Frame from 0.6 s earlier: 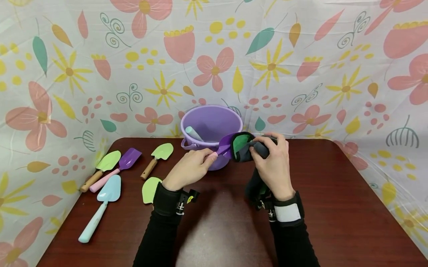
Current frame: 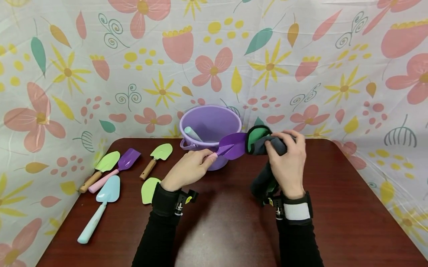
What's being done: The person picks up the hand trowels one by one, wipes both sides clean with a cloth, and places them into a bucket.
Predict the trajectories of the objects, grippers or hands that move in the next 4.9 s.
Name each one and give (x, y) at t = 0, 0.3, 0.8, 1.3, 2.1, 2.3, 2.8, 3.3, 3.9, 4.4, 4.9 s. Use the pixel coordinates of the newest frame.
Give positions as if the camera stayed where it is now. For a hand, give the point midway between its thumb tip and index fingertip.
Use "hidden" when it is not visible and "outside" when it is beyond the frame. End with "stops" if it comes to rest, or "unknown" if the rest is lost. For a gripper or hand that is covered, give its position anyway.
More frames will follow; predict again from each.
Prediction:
purple pointed trowel with pink handle: (224, 150) (226, 147) (227, 146) (232, 143) (236, 151) (238, 153) (238, 161) (237, 162) (234, 154) (230, 149) (227, 149)
dark grey and green cloth: (270, 151) (277, 156) (272, 159) (246, 175) (243, 180) (245, 179) (254, 177) (265, 171) (256, 176) (244, 178) (246, 178)
left hand: (220, 161) (221, 160) (224, 159) (229, 159) (232, 165) (233, 166) (233, 171) (233, 170) (230, 165) (227, 161) (224, 160)
right hand: (278, 138) (302, 132) (293, 134) (256, 141) (263, 141) (267, 139) (282, 134) (293, 133) (275, 136) (257, 139) (260, 138)

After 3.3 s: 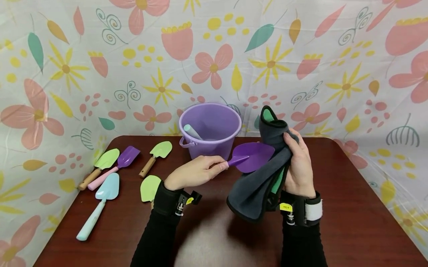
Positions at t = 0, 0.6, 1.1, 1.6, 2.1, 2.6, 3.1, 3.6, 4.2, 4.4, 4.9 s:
purple pointed trowel with pink handle: (236, 161) (234, 153) (229, 148) (226, 147) (222, 145) (222, 144) (221, 143) (222, 143) (220, 145) stops
dark grey and green cloth: (265, 171) (256, 175) (243, 177) (245, 177) (253, 173) (258, 171) (251, 175) (241, 180) (247, 179) (248, 179) (253, 176)
left hand: (233, 169) (230, 164) (227, 160) (223, 159) (222, 155) (221, 156) (221, 154) (221, 154) (220, 156) (220, 156) (220, 160)
right hand: (293, 132) (276, 135) (257, 138) (260, 137) (272, 137) (278, 135) (269, 141) (255, 143) (260, 141) (264, 142) (271, 142)

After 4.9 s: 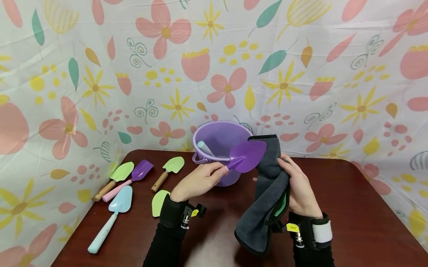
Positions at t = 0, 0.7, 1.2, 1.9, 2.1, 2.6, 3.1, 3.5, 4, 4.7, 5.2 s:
purple pointed trowel with pink handle: (234, 163) (238, 166) (238, 169) (236, 168) (235, 168) (230, 167) (226, 166) (227, 158) (223, 141) (228, 150) hidden
dark grey and green cloth: (266, 193) (253, 198) (252, 199) (255, 197) (257, 194) (261, 190) (272, 186) (283, 186) (292, 184) (283, 198) (275, 196)
left hand: (232, 176) (235, 178) (235, 180) (234, 179) (233, 178) (229, 178) (225, 177) (224, 168) (219, 148) (227, 147) (225, 152)
right hand: (284, 159) (266, 160) (268, 160) (270, 160) (272, 160) (281, 158) (291, 156) (294, 154) (294, 152) (285, 164) (277, 165)

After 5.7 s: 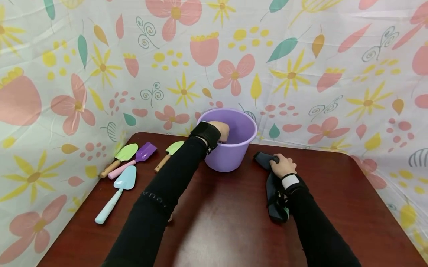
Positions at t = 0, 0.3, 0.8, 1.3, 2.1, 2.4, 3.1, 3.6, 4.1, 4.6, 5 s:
dark grey and green cloth: (274, 186) (277, 185) (280, 184) (280, 184) (280, 184) (277, 184) (276, 183) (278, 180) (279, 171) (275, 167) (276, 165)
light green trowel with wooden handle: (170, 154) (170, 154) (170, 154) (170, 154) (170, 154) (177, 153) (176, 151) (177, 149) (187, 154) (197, 156) (233, 144)
left hand: (228, 139) (231, 136) (224, 124) (190, 142) (175, 155) (177, 160) (176, 159) (175, 154) (179, 159) (177, 165) (193, 158)
right hand: (279, 158) (278, 155) (303, 152) (315, 160) (293, 158) (284, 160) (285, 167) (291, 164) (298, 150) (290, 150) (286, 146)

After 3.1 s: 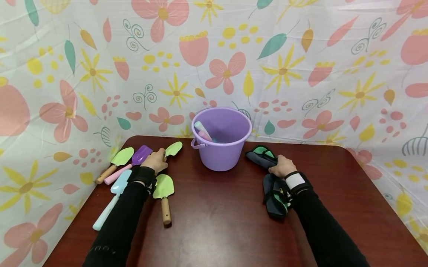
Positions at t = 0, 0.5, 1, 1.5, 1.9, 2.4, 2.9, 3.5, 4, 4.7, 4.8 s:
dark grey and green cloth: (273, 179) (274, 177) (273, 168) (269, 164) (269, 163) (256, 165) (243, 168) (251, 165) (261, 161) (267, 160) (265, 160)
light green trowel with wooden handle: (167, 154) (167, 151) (173, 156) (176, 160) (196, 150) (233, 145) (234, 143) (242, 151) stops
left hand: (172, 160) (170, 155) (174, 160) (172, 166) (187, 159) (223, 156) (230, 157) (236, 160) stops
right hand: (281, 163) (286, 160) (292, 146) (283, 147) (279, 143) (263, 147) (247, 155) (259, 149) (270, 145) (277, 145) (274, 146)

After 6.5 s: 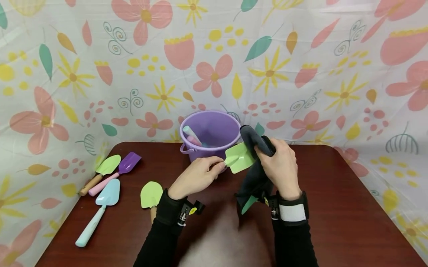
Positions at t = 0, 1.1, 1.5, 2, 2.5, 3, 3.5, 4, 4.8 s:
dark grey and green cloth: (256, 166) (245, 171) (235, 178) (236, 179) (246, 171) (263, 159) (256, 142) (241, 138) (256, 150)
light green trowel with wooden handle: (229, 162) (220, 151) (220, 141) (221, 142) (220, 152) (225, 156) (232, 167) (231, 163) (225, 157)
left hand: (230, 169) (221, 160) (219, 159) (219, 160) (224, 155) (225, 163) (234, 173) (232, 171) (223, 166)
right hand: (266, 147) (249, 153) (237, 161) (239, 160) (252, 152) (275, 145) (267, 142) (271, 143) (271, 129)

